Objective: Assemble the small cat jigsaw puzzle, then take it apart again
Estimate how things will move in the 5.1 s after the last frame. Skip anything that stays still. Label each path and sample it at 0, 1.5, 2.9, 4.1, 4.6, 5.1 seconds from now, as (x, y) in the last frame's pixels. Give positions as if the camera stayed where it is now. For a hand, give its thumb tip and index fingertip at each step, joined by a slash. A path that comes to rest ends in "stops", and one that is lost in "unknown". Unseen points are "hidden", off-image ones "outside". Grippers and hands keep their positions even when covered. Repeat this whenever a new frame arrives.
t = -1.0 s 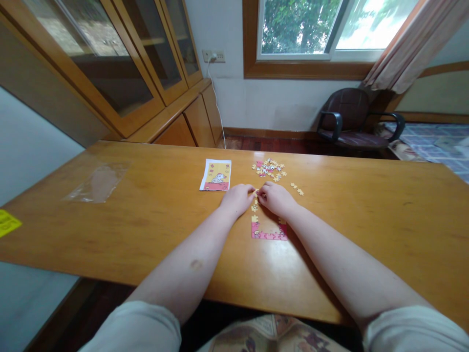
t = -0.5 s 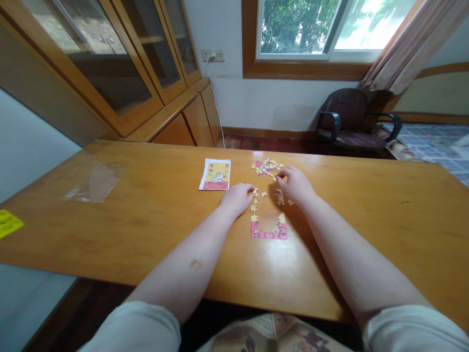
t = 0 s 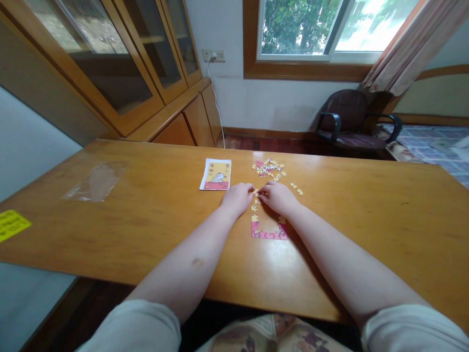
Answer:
yellow jigsaw piece: (259, 195) (290, 196) stops
left hand: (253, 193)/(253, 191) (254, 192)/(254, 191) (250, 190)/(251, 192) (238, 176)/(239, 178) (234, 186)/(234, 189) (230, 196)/(238, 195)
right hand: (259, 196)/(259, 195) (295, 199)/(293, 204) (300, 192)/(302, 192) (301, 192)/(301, 192) (300, 186)/(298, 186) (299, 186)/(298, 188)

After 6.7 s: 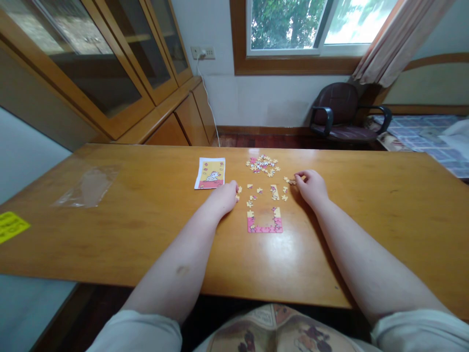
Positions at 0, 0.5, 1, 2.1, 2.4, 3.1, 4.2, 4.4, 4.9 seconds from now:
yellow jigsaw edge piece: (237, 197) (245, 192) (266, 198) (275, 203) stops
left hand: (235, 199)/(237, 192) (243, 194)/(247, 193) (264, 200)/(264, 195) (276, 222)/(273, 219) (276, 221)/(274, 218) (272, 212)/(272, 200) (274, 213)/(272, 199) (274, 212)/(272, 200) (274, 212)/(274, 203)
right hand: (297, 176)/(295, 179) (280, 187)/(278, 187) (267, 200)/(265, 195) (277, 203)/(274, 203) (277, 202)/(276, 202) (283, 194)/(277, 194) (282, 194)/(280, 194) (280, 195)/(279, 196) (281, 199)/(279, 200)

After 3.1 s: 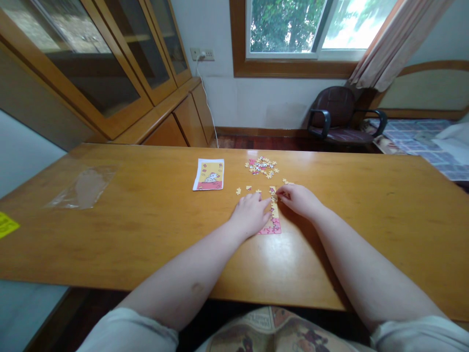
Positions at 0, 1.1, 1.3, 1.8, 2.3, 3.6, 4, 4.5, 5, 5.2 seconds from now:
left hand: (270, 214)/(270, 202) (273, 215)/(271, 201) (272, 214)/(270, 201) (272, 214)/(273, 205) (261, 203)/(261, 191) unknown
right hand: (282, 196)/(276, 196) (280, 196)/(278, 196) (279, 197)/(278, 198) (280, 200)/(278, 202) (274, 204)/(272, 190) (273, 209)/(266, 197) (277, 213)/(274, 211) (277, 225)/(273, 216) (272, 223)/(266, 196) (271, 221)/(266, 196)

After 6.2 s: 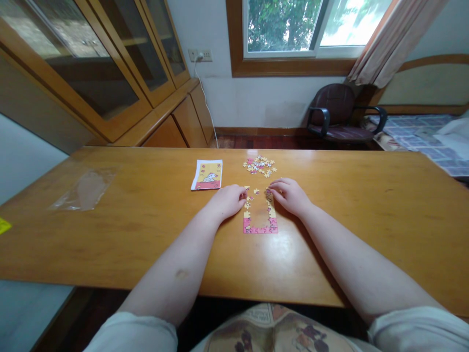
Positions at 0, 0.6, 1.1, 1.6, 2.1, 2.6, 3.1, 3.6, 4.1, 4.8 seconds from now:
left hand: (244, 201)/(246, 201) (244, 197)/(247, 197) (245, 197)/(251, 199) (242, 193)/(245, 193) (243, 191)/(245, 188) (244, 191)/(245, 189) (244, 192)/(246, 190) (232, 185)/(235, 183) (232, 184)/(236, 182) (238, 186)/(242, 185)
right hand: (271, 191)/(268, 191) (271, 191)/(268, 192) (276, 187)/(271, 187) (273, 191)/(266, 189) (261, 203)/(256, 191) (262, 203)/(256, 195) (280, 182)/(274, 180) (300, 172)/(296, 169) (283, 189)/(282, 188) (281, 191)/(280, 191)

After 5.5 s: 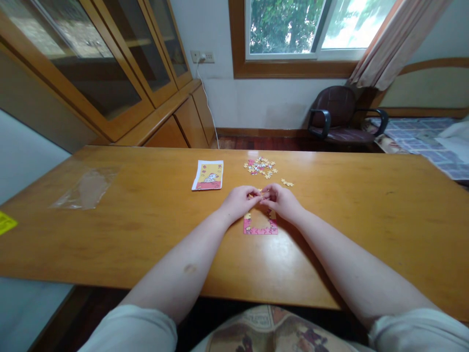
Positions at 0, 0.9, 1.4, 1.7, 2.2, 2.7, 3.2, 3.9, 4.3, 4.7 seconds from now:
yellow jigsaw piece: (262, 195) hidden hidden hidden hidden hidden (280, 181) (286, 194) stops
left hand: (260, 198)/(260, 198) (245, 191)/(243, 193) (245, 191)/(244, 194) (243, 190)/(242, 193) (245, 191)/(245, 194) (256, 195)/(254, 197) (249, 198)/(251, 198) (245, 195)/(247, 196) (237, 187)/(239, 188) (242, 190)/(246, 189)
right hand: (261, 202)/(263, 194) (256, 207)/(254, 193) (255, 209)/(253, 194) (256, 209)/(252, 195) (259, 202)/(257, 193) (261, 197)/(263, 200) (281, 180)/(283, 186) (290, 193)/(292, 194) (291, 184)/(291, 183) (292, 187)/(293, 189)

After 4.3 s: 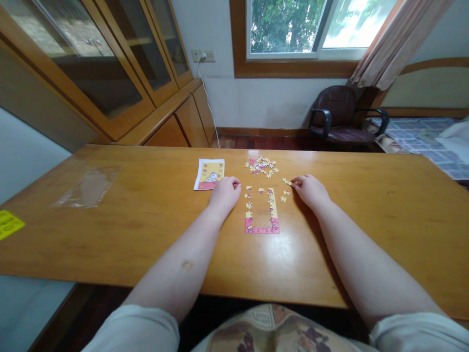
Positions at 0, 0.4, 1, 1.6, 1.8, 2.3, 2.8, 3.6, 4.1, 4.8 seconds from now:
yellow jigsaw piece: (290, 183) (292, 186) (288, 181) (254, 187) stops
left hand: (238, 186)/(240, 187) (243, 189)/(246, 188) (244, 189)/(248, 189) (244, 190)/(249, 189) (244, 190)/(248, 189) (244, 191)/(249, 189) (244, 191)/(249, 189) (230, 181)/(234, 181) (245, 193)/(252, 189) (246, 192)/(252, 189)
right hand: (292, 184)/(292, 183) (293, 187)/(294, 188) (292, 182)/(290, 182) (259, 186)/(257, 186) (257, 188)/(255, 188) (258, 186)/(255, 187) (262, 184)/(256, 185) (267, 185)/(263, 185) (261, 192)/(261, 191) (266, 177)/(267, 180)

